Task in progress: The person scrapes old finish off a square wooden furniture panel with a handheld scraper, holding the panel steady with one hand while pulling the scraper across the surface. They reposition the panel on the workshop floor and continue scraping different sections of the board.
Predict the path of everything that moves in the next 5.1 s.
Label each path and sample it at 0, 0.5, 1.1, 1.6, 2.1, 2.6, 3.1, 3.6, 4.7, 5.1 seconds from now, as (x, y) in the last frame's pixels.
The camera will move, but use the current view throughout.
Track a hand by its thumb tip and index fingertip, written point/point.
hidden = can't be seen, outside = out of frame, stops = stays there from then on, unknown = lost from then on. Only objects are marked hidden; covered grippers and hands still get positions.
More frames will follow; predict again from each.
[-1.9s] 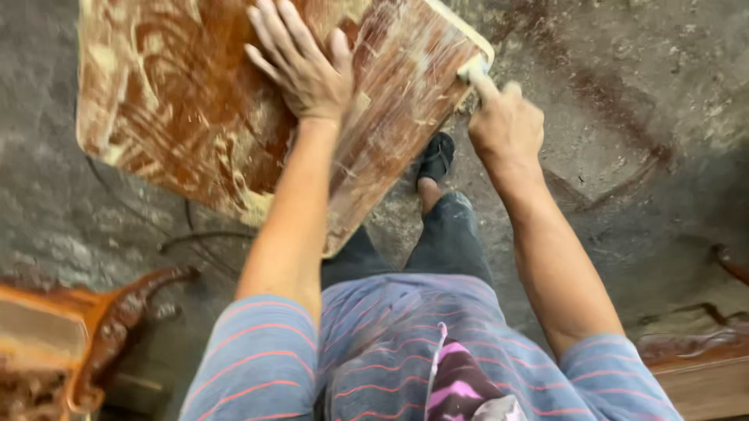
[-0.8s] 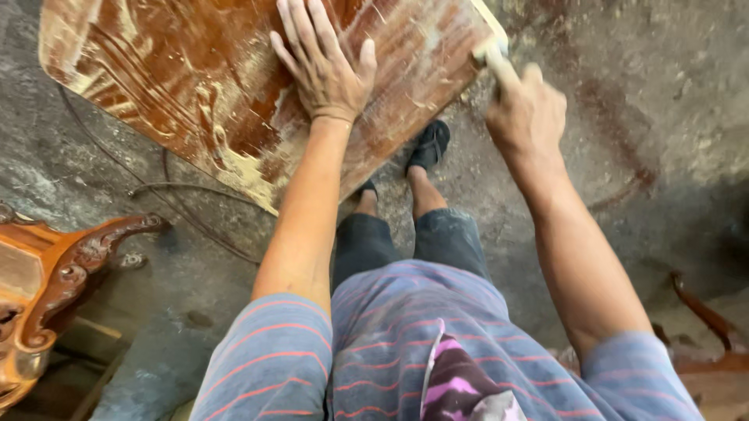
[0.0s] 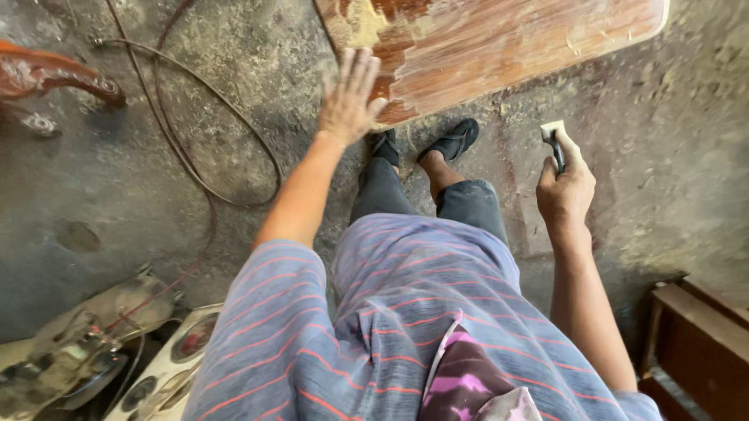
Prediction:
handheld scraper with dark handle: (555, 143) (493, 93) (524, 36) outside outside outside outside outside outside outside
left hand: (390, 96)/(378, 48) (322, 139)/(307, 131) (322, 145)/(298, 149) (467, 123)/(449, 131) (375, 109)/(389, 123) (387, 111)/(412, 116) (387, 95)/(416, 109) (393, 94)/(418, 109) (399, 89)/(420, 102) (396, 90)/(415, 103)
right hand: (552, 156)/(562, 126) (503, 115)/(501, 75) (541, 50)/(523, 18) outside outside outside/(420, 0) outside outside outside outside

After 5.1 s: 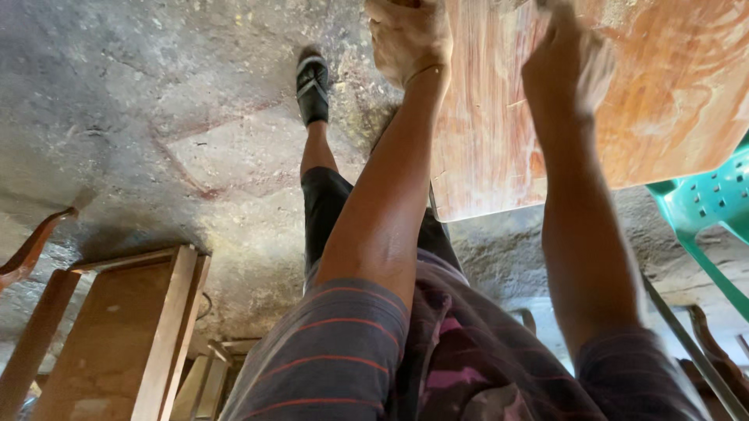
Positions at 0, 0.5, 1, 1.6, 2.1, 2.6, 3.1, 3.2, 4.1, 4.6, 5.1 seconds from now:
handheld scraper with dark handle: (552, 8) outside (515, 80) (505, 25) (491, 36) (495, 33) (505, 57) (505, 58) (528, 140) (535, 91) (506, 149)
left hand: outside/(386, 1) outside/(384, 6) outside/(386, 5) outside/(386, 10) outside/(378, 12) outside/(385, 23) outside/(374, 13) outside/(373, 13) outside/(356, 15) outside/(345, 7) unknown
right hand: (561, 52)/(549, 50) (555, 15)/outside (527, 71)/(524, 43) (515, 67)/(512, 26) (502, 57)/(501, 18) (501, 67)/(505, 31) (513, 34)/outside (511, 77)/(508, 40) (526, 162)/(528, 137) (535, 128)/(541, 107) (506, 165)/(515, 140)

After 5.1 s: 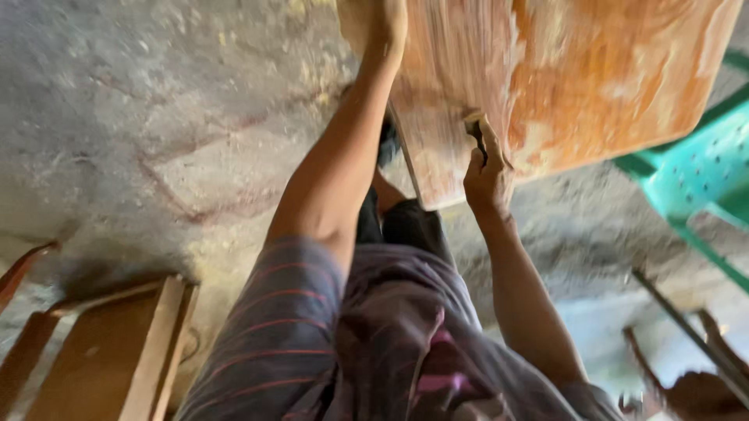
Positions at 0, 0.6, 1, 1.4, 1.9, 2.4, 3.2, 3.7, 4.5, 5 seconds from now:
handheld scraper with dark handle: (477, 131) (394, 55) (353, 24) outside outside outside outside outside stops
right hand: (479, 148)/(485, 121) (457, 65)/(445, 50) (507, 0)/outside (509, 6)/outside (509, 3)/outside (508, 4)/outside (509, 7)/outside (508, 7)/outside (505, 11)/outside (506, 13)/outside

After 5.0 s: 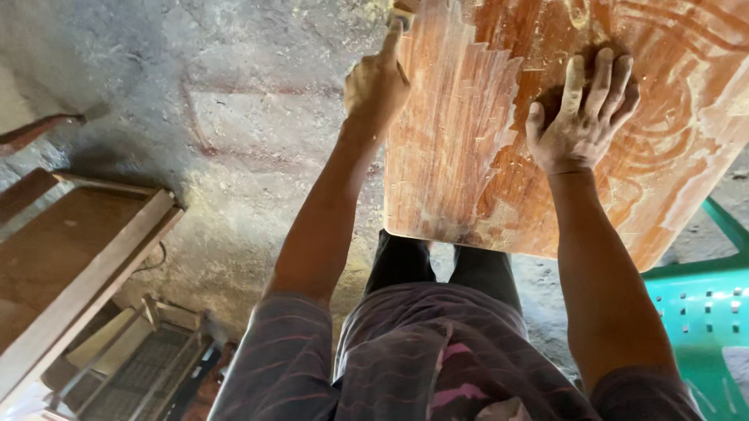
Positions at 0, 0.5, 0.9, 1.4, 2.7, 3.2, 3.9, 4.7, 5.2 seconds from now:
handheld scraper with dark handle: (399, 23) (391, 84) (385, 127) (398, 39) (407, 39) (409, 24) (412, 1) hidden hidden
left hand: (395, 15)/(398, 3) (396, 48)/(393, 6) (383, 147)/(383, 127) (398, 43)/(398, 19) (401, 47)/(407, 17) (404, 30)/outside (408, 20)/outside (408, 22)/outside (403, 17)/outside

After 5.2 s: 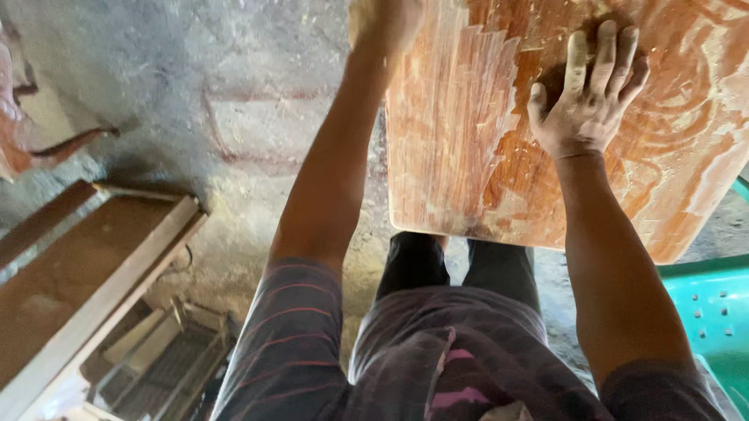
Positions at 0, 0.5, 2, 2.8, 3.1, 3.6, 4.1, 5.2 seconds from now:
handheld scraper with dark handle: hidden (404, 18) hidden hidden hidden (405, 206) (419, 175) (459, 164)
left hand: (405, 8)/outside (399, 13)/outside (386, 24)/(389, 21) (390, 26)/outside (392, 23)/outside (398, 219)/(398, 197) (409, 202)/(409, 175) (340, 147)/(340, 122)
right hand: (540, 86)/(580, 35) (543, 91)/(582, 37) (546, 87)/(583, 35) (546, 89)/(586, 35) (547, 89)/(586, 36) (533, 78)/(561, 26) (479, 163)/(477, 153) (458, 171)/(463, 146)

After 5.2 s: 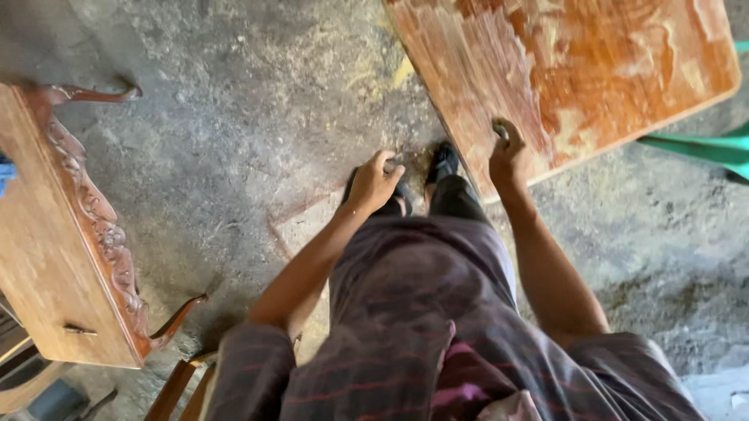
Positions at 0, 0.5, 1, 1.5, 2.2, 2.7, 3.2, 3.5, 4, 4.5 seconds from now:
handheld scraper with dark handle: (502, 132) (497, 144) (456, 87) (448, 77) (437, 65) (431, 66) (444, 55) (451, 48) (465, 35) (509, 107)
left hand: (405, 169)/(395, 155) (413, 168)/(406, 162) (440, 117)/(432, 114) (456, 113)/(450, 117) (455, 105)/(449, 110) (459, 100)/(454, 104) (459, 92)/(456, 94) (426, 71)/(440, 82) (401, 35)/(426, 56) (397, 34)/(415, 60)
right hand: (504, 137)/(497, 118) (497, 145)/(493, 131) (463, 91)/(458, 77) (468, 65)/(465, 51) (453, 81)/(447, 68) (456, 77)/(449, 64) (461, 62)/(455, 49) (475, 56)/(468, 43) (486, 55)/(477, 43) (510, 99)/(505, 93)

